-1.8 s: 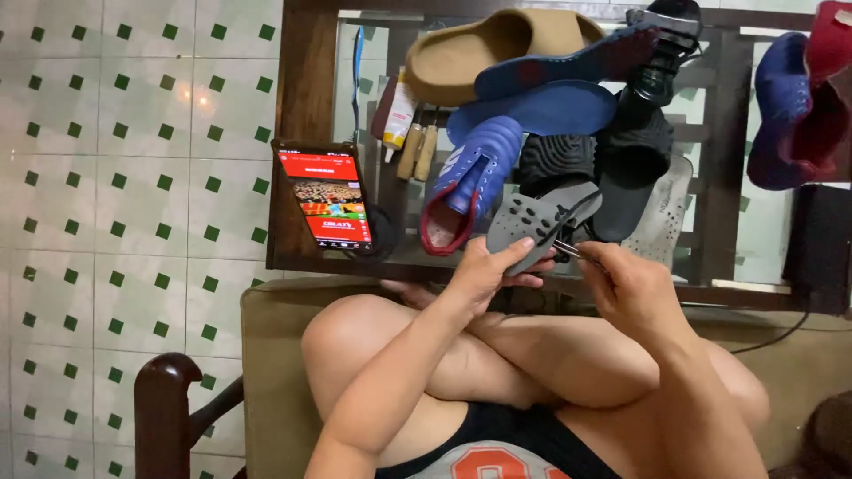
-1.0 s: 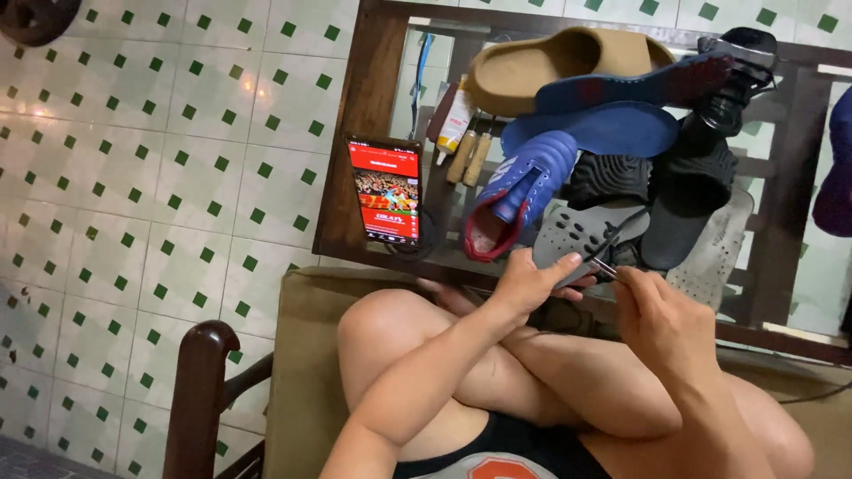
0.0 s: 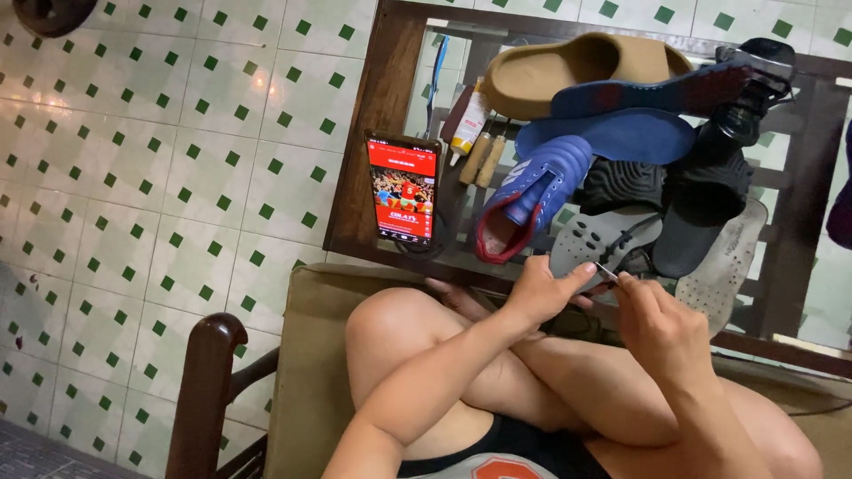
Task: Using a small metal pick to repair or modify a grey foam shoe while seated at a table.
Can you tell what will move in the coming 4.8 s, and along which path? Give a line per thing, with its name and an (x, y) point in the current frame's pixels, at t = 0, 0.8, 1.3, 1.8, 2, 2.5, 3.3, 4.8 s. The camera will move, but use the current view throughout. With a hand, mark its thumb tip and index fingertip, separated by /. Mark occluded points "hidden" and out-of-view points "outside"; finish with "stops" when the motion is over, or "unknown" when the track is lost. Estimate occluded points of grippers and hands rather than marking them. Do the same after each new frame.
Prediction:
right hand: (624, 288)/(625, 280) (623, 295)/(618, 295) (639, 278)/(636, 279) (634, 287)/(629, 286) (636, 290)/(626, 285) (626, 285)/(616, 284) (615, 282)/(613, 282) (620, 281)/(621, 287)

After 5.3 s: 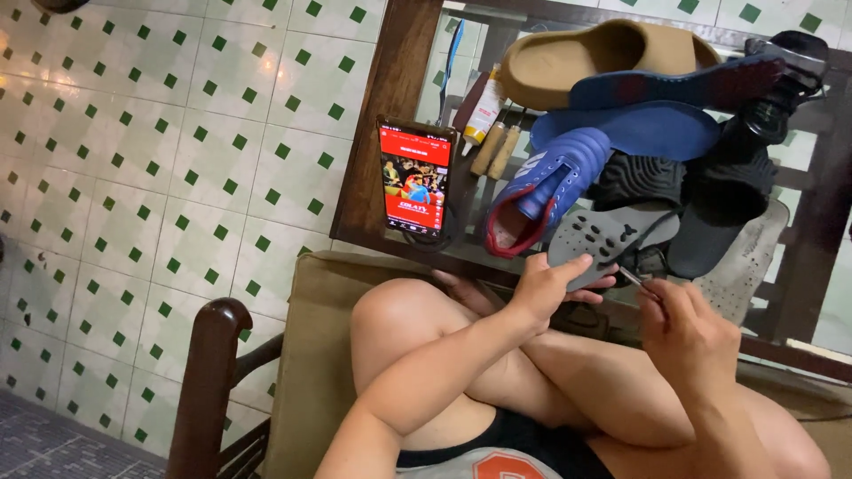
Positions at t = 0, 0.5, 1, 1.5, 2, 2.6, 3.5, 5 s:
grey perforated insole with black lace: (608, 237) (608, 240) (610, 238) (613, 237) (617, 241) stops
small metal tweezers: (631, 278) (625, 278) (613, 274) (619, 280) (621, 286) stops
left hand: (592, 257)/(604, 257) (590, 257)/(592, 257) (592, 255)/(596, 258) (596, 261)/(598, 262) (602, 269)/(605, 270) (602, 277)/(593, 265) (604, 276)/(606, 282) (591, 275)/(595, 281)
right hand: (653, 290)/(650, 286) (647, 294)/(642, 284) (636, 290)/(629, 283) (622, 294)/(623, 285) (635, 296)/(618, 294) (634, 302)/(615, 309) (631, 301)/(616, 302) (626, 299)/(621, 292)

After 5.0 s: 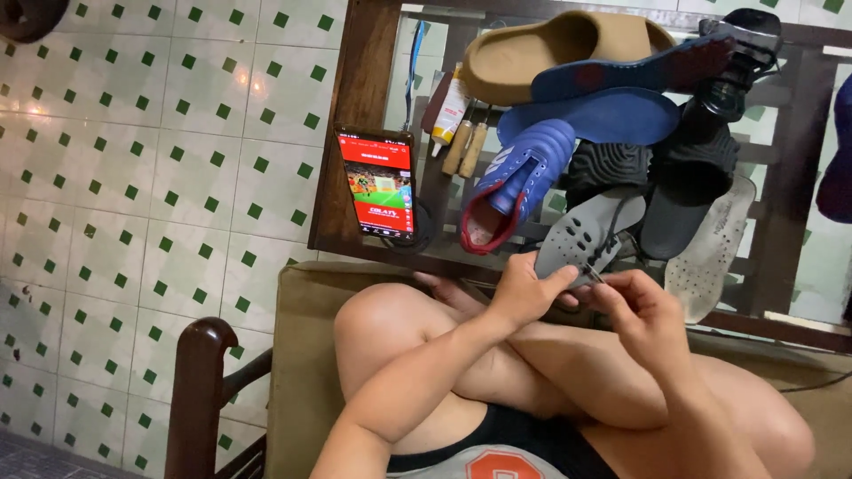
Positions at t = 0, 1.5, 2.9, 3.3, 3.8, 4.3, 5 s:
right hand: (601, 285)/(596, 279) (609, 279)/(606, 268) (609, 283)/(600, 281) (605, 281)/(597, 274) (613, 278)/(612, 270) (626, 281)/(612, 279) (617, 277)/(604, 276)

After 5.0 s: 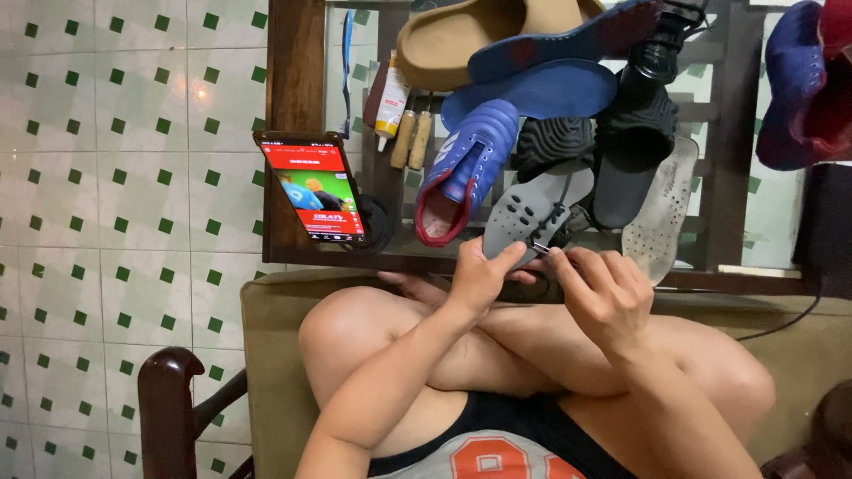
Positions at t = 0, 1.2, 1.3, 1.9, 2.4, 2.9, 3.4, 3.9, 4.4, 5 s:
left hand: (525, 241)/(527, 245) (529, 248)/(534, 253) (531, 248)/(531, 252) (525, 239)/(529, 244) (512, 233)/(525, 237) (510, 232)/(522, 232) (511, 231)/(521, 232) (515, 235)/(524, 238) (516, 241)/(526, 246) (517, 242)/(523, 255)
right hand: (569, 255)/(557, 256) (558, 262)/(553, 258) (551, 260)/(557, 255) (561, 260)/(561, 251) (567, 260)/(566, 252) (569, 262)/(566, 255) (567, 264)/(565, 257) (558, 267)/(549, 253) (556, 262)/(547, 271) (557, 260)/(544, 276)

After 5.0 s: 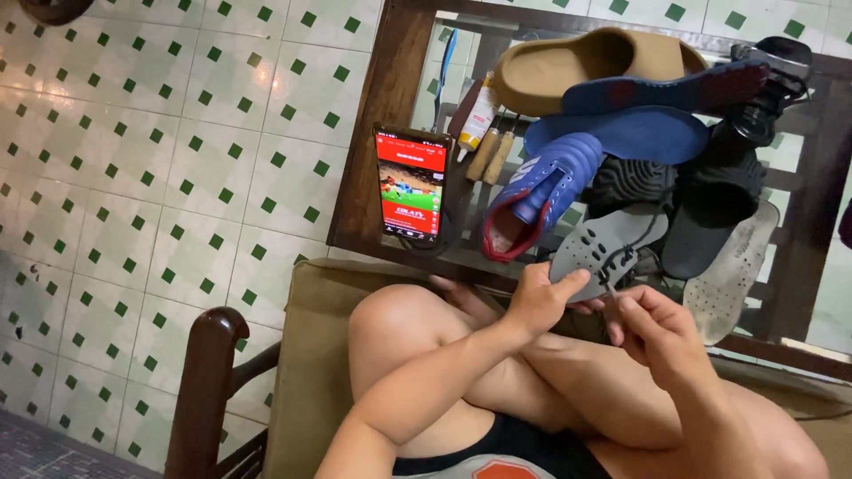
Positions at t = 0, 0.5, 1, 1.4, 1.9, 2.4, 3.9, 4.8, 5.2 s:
small metal tweezers: (612, 291) (610, 289) (614, 287) (612, 287) (611, 288) (618, 291) (634, 296) stops
right hand: (623, 297)/(606, 311) (619, 304)/(612, 301) (615, 302)/(622, 292) (610, 302)/(617, 291) (610, 304)/(617, 290) (617, 302)/(617, 296) (629, 298)/(631, 286) (627, 299)/(627, 287) (621, 295)/(622, 289)

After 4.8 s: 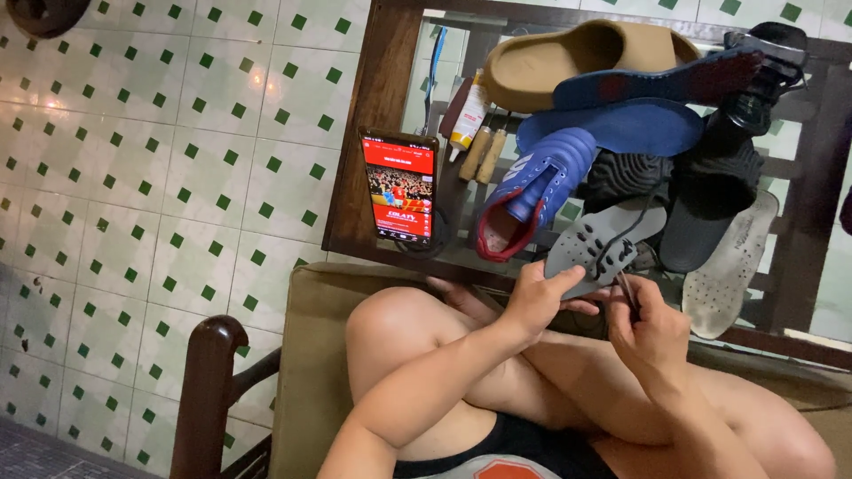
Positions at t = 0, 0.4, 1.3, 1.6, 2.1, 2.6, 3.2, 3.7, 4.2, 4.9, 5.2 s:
right hand: (625, 295)/(625, 282) (619, 291)/(619, 285) (620, 293)/(618, 288) (619, 294)/(617, 288) (618, 294)/(616, 288) (610, 298)/(608, 292) (610, 297)/(608, 292) (608, 299)/(607, 292) (620, 296)/(621, 283) (627, 305)/(632, 296) (623, 301)/(629, 291)

